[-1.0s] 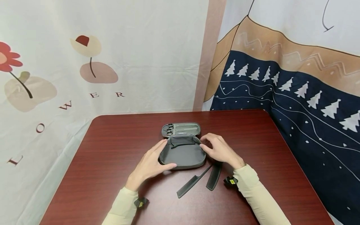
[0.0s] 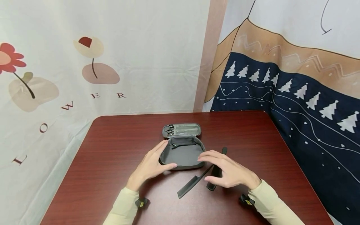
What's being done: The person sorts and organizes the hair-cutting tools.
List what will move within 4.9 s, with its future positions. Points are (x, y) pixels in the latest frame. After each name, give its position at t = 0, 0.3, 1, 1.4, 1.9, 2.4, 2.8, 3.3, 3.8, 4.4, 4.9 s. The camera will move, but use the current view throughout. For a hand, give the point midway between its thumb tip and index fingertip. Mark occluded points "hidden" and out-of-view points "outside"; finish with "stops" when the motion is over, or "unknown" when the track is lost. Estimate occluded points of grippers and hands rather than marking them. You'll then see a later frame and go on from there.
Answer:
black rat-tail comb: (195, 181) (195, 181) (195, 181) (193, 183) (195, 183) (195, 184) (196, 185) (196, 184) (198, 169) (200, 147) (201, 134)
right hand: (197, 171) (194, 182) (190, 185) (190, 185) (189, 183) (192, 185) (192, 186) (191, 185) (194, 171) (196, 150) (196, 135)

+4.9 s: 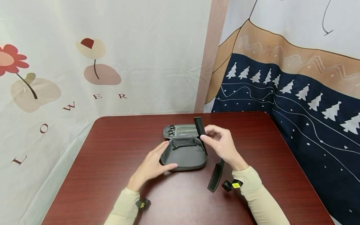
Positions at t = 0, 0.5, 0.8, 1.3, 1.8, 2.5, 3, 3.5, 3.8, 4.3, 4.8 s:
black rat-tail comb: (201, 134) (206, 125) (209, 123) (210, 123) (209, 123) (209, 123) (206, 123) (206, 124) (204, 124) (199, 125) (188, 127)
right hand: (196, 136) (202, 125) (205, 123) (205, 123) (205, 122) (204, 123) (202, 123) (201, 125) (200, 125) (208, 120) (209, 121)

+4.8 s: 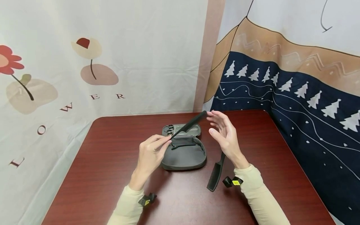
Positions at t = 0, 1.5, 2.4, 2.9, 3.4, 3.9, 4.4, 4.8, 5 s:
black rat-tail comb: (186, 127) (181, 149) (182, 148) (183, 149) (183, 150) stops
left hand: (166, 139) (156, 151) (159, 152) (163, 152) (162, 152) (162, 155) (162, 154) stops
right hand: (207, 121) (199, 149) stops

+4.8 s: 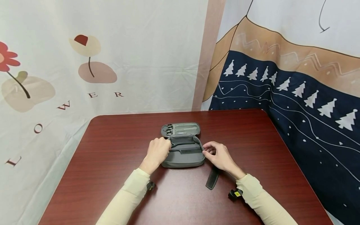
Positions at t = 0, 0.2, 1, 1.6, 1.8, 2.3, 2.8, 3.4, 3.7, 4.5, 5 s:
left hand: (161, 152) (161, 151) (168, 146) (163, 148) (163, 151) stops
right hand: (198, 151) (198, 151) (199, 151) (199, 151) (199, 151) (199, 151) (198, 151) (200, 148) (203, 150) (213, 162) (215, 162)

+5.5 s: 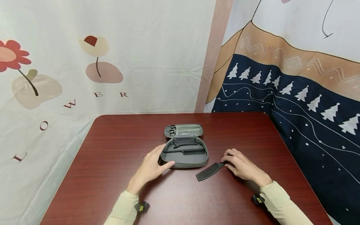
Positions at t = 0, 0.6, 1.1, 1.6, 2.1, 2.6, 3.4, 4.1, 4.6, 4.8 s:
wide black comb with handle: (218, 166) (218, 166) (220, 167) (218, 168) (216, 166) (211, 152) (198, 138) (194, 128) stops
right hand: (219, 165) (220, 165) (221, 167) (220, 170) (218, 169) (215, 158) (202, 143) (196, 138) stops

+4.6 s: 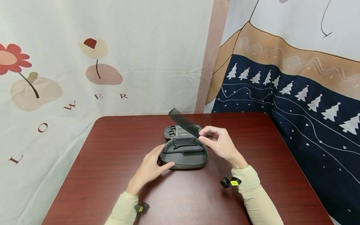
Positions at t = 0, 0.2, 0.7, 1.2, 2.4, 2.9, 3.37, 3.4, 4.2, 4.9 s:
wide black comb with handle: (192, 129) (192, 129) (190, 129) (189, 130) (185, 134) (182, 136) (176, 142) (176, 143) (176, 156) (178, 157)
left hand: (164, 153) (163, 151) (166, 137) (172, 132) (174, 135) (172, 134) (170, 140) (170, 140) (171, 155) (171, 159)
right hand: (195, 138) (195, 138) (193, 138) (190, 139) (187, 143) (184, 138) (187, 136) (187, 136) (185, 144) (185, 151)

